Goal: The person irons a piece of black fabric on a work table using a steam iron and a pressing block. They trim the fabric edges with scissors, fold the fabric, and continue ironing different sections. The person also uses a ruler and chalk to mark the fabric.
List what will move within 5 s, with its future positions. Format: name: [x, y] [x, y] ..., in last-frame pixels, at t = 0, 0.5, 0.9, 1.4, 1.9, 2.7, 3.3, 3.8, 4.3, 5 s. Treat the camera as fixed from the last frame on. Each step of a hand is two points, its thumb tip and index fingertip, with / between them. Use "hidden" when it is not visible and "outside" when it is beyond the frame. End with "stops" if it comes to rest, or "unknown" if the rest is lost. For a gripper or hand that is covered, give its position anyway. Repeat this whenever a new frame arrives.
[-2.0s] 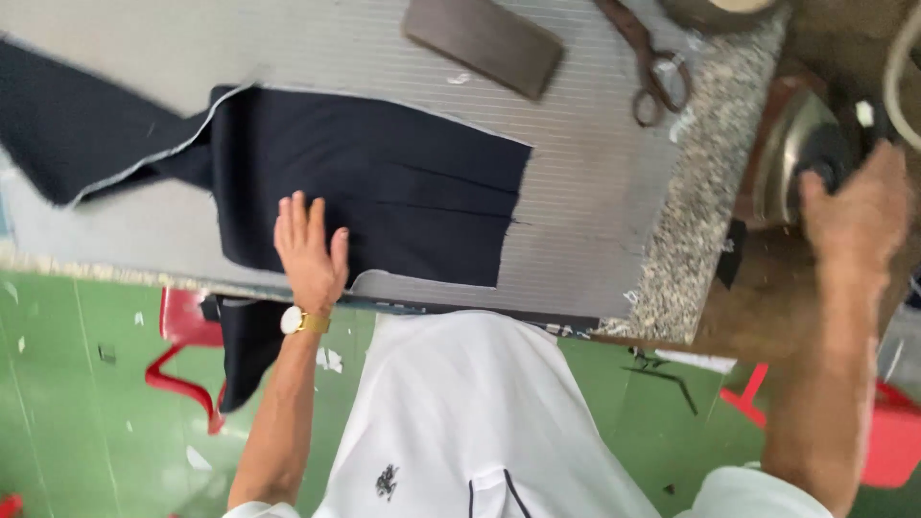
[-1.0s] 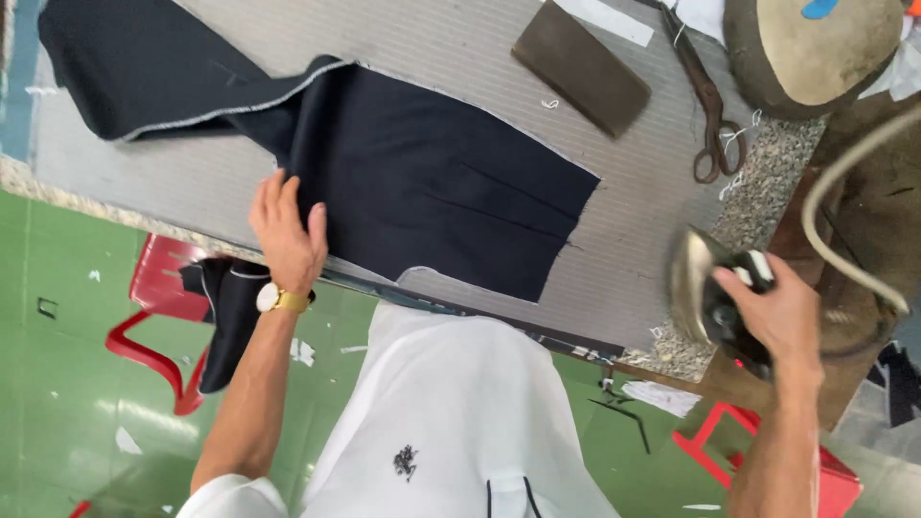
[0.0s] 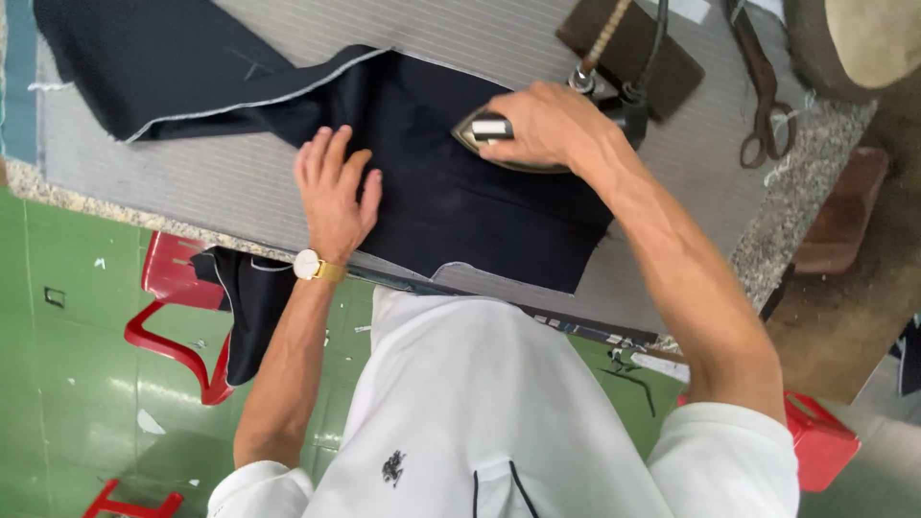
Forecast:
steam iron with black handle: [540, 138] [603, 227] [640, 297] [670, 226] [553, 178] [646, 319] [708, 327] [706, 306] [655, 267] [576, 212]
dark rectangular pressing block: [633, 55] [633, 55] [641, 68] [544, 31] [364, 56] [589, 173] [594, 142] stops
left hand: [378, 169]/[371, 153] [531, 92]/[538, 58] [606, 99]/[654, 27] [524, 83]/[515, 5] [376, 125]/[327, 42] [562, 205]/[605, 149] [581, 199]/[616, 165] [539, 325]/[566, 293] [527, 333]/[560, 296] [506, 338]/[496, 324]
right hand: [487, 152]/[494, 131] [539, 251]/[550, 228] [577, 304]/[595, 288] [615, 222]/[630, 205] [465, 198]/[481, 183] [580, 319]/[589, 311] [647, 316]/[668, 288] [657, 281]/[685, 263] [588, 240]/[611, 214] [476, 225]/[489, 204]

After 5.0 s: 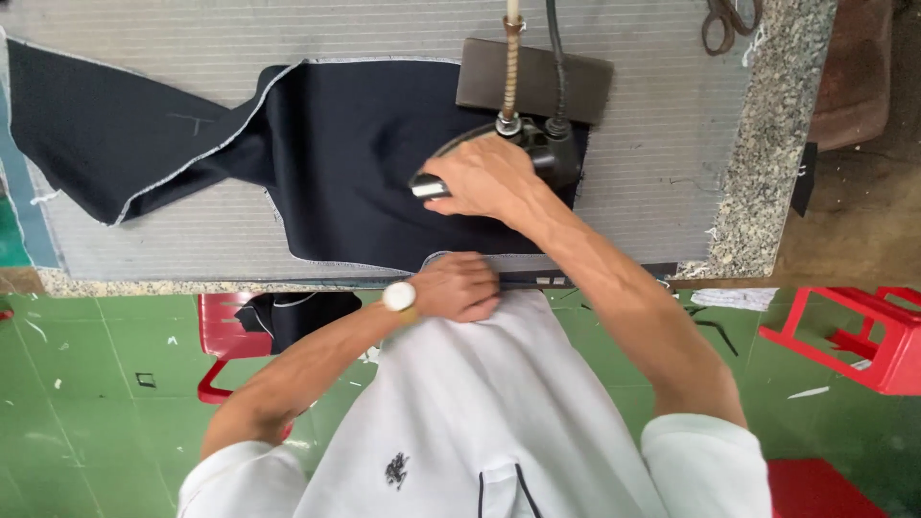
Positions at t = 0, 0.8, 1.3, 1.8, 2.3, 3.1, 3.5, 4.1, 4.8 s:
steam iron with black handle: [504, 158] [648, 240] [705, 264] [906, 130] [898, 90] outside stops
dark rectangular pressing block: [534, 82] [543, 82] [527, 162] [533, 166] outside stops
black trouser fabric panel: [309, 155] [309, 155] [309, 155] [309, 155] [309, 155] [311, 156] [477, 168] [400, 52] [362, 132]
left hand: [500, 308]/[490, 297] [534, 130]/[557, 78] [525, 192]/[552, 155] [531, 195]/[561, 154] [486, 55]/[482, 33] [562, 158]/[554, 174] [770, 172]/[788, 183] outside [4, 186]/[30, 164]
right hand: [429, 205]/[438, 180] [596, 246]/[616, 244] [687, 254]/[703, 261] outside outside [551, 245]/[553, 211] [604, 171]/[609, 147] [727, 106]/[721, 82] [616, 78]/[604, 40]

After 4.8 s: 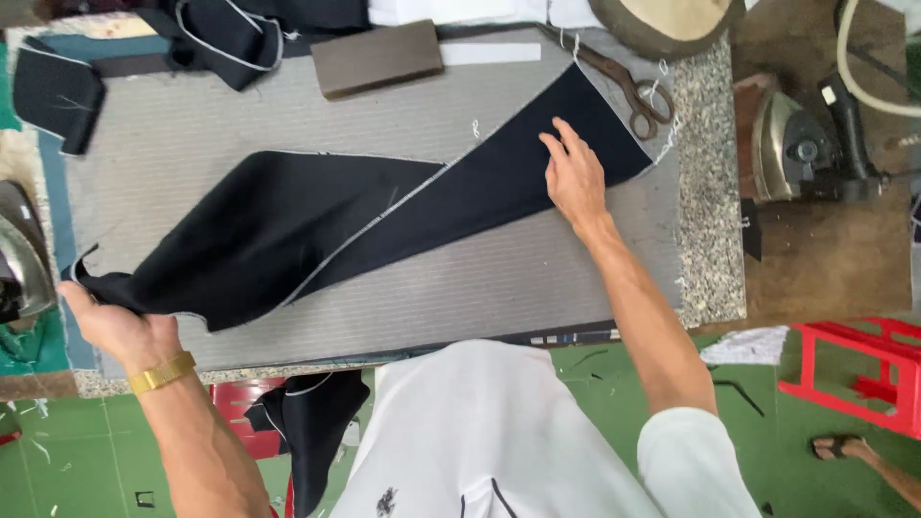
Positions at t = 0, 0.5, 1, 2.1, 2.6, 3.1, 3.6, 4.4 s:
black trouser fabric panel: [360, 223] [330, 235] [347, 168] [350, 215] stops
large tailor's scissors: [619, 76] [619, 76] hidden [618, 71] [647, 131] [642, 198] [637, 177] [596, 337]
left hand: [65, 287]/[86, 268] outside outside [407, 223]/[375, 198] stops
right hand: [559, 160]/[544, 134] [568, 118]/[568, 107] [663, 120]/[648, 116] [647, 117]/[640, 98] [656, 179]/[666, 155] [648, 233]/[652, 227] [629, 215]/[642, 206] [587, 366]/[577, 383]

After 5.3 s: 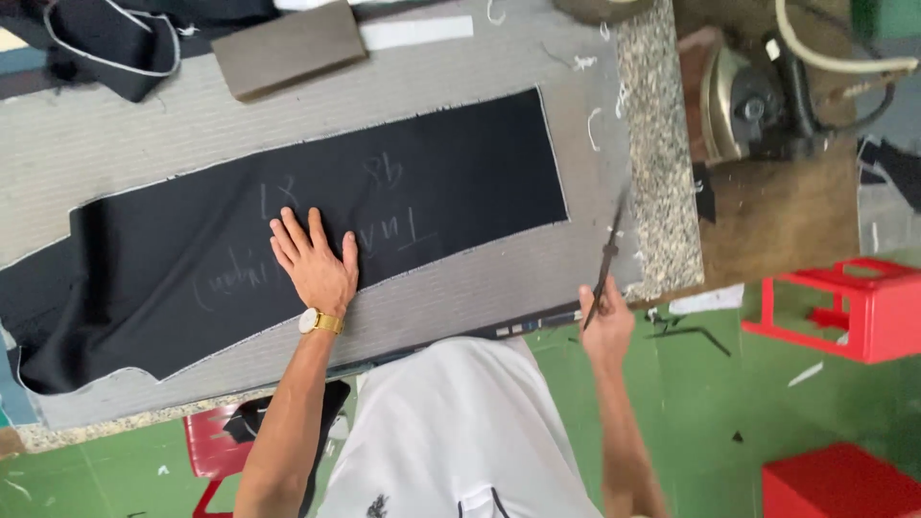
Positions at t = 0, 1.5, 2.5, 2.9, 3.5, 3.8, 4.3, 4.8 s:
black trouser fabric panel: [288, 230] [288, 230] [288, 230] [288, 230] [303, 232] [303, 244] [301, 243] [297, 249]
large tailor's scissors: [609, 252] [518, 41] stops
left hand: [351, 233]/[312, 210] [353, 231]/[315, 208] [353, 231]/[317, 207] [302, 259]/[267, 245] [145, 339]/[131, 356] [152, 345]/[132, 358] [185, 352]/[143, 357] [145, 370]/[126, 375]
right hand: [583, 288]/[600, 272] [595, 95]/[598, 71] [683, 325]/[715, 315] [555, 201]/[577, 178] [579, 203]/[586, 207] [587, 217]/[608, 201] [502, 120]/[529, 81] [531, 201]/[537, 180]

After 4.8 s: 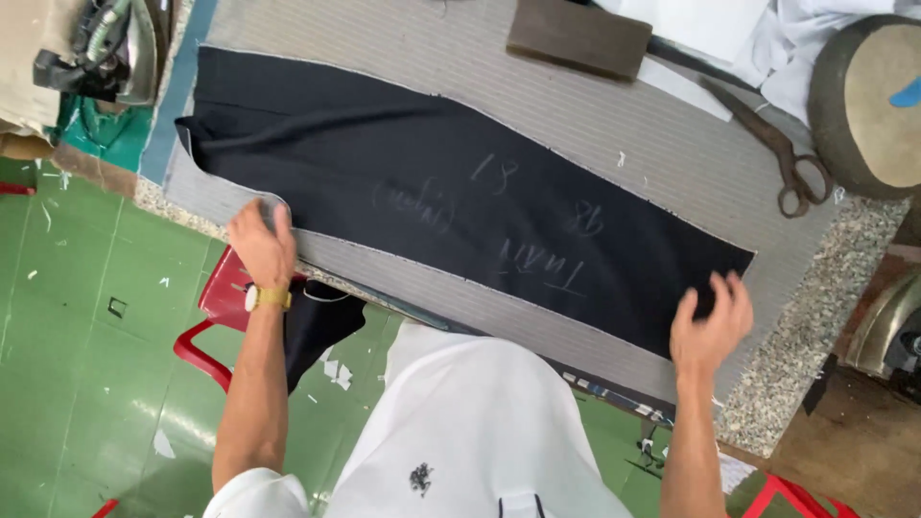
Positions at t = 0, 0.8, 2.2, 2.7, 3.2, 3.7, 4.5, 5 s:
black trouser fabric panel: [453, 194] [452, 196] [456, 187] [509, 87] [464, 186] [455, 207] [455, 186] [455, 186]
left hand: [280, 207]/[262, 201] [293, 237]/[298, 221] [274, 182]/[284, 177] [132, 20]/[140, 10] [260, 185]/[276, 177] [259, 181]/[274, 171] [373, 113]/[355, 77] [500, 231]/[498, 197]
right hand: [694, 292]/[711, 279] [667, 362]/[669, 353] [737, 333]/[730, 312] [893, 278]/[883, 251] [701, 345]/[691, 327] [703, 350]/[705, 344] [722, 306]/[766, 302] [665, 324]/[705, 311]

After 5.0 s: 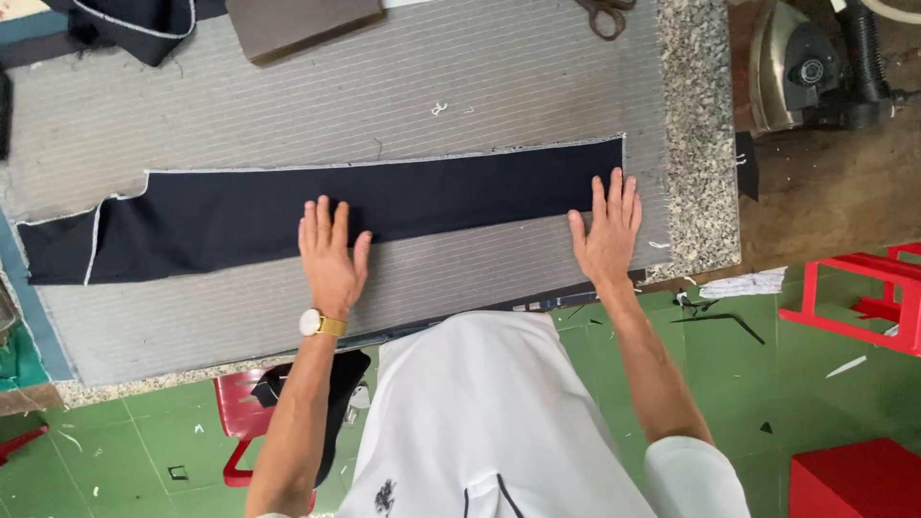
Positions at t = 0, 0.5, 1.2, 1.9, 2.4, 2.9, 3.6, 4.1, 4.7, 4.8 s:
steam iron with black handle: [809, 69] [809, 69] [809, 69] [833, 127] [627, 183] [639, 209] [526, 221] [551, 219] [601, 220] [600, 220]
black trouser fabric panel: [338, 206] [338, 206] [338, 206] [338, 206] [338, 206] [338, 206] [338, 206] [325, 206] [296, 225] [296, 225]
left hand: [367, 232]/[341, 204] [461, 229]/[444, 198] [536, 223]/[521, 193] [535, 234]/[514, 194] [471, 242]/[433, 212] [422, 255]/[389, 221] [284, 285]/[247, 263] [151, 258]/[153, 289] [126, 296]/[102, 300] [151, 285]/[123, 277]
right hand: [570, 212]/[595, 178] [576, 207]/[596, 172] [826, 56]/[895, 4] [826, 82]/[869, 113] [588, 202]/[605, 171] [595, 220]/[619, 217] [465, 254]/[485, 234] [495, 244]/[516, 229] [549, 228]/[580, 233] [548, 229]/[580, 234]

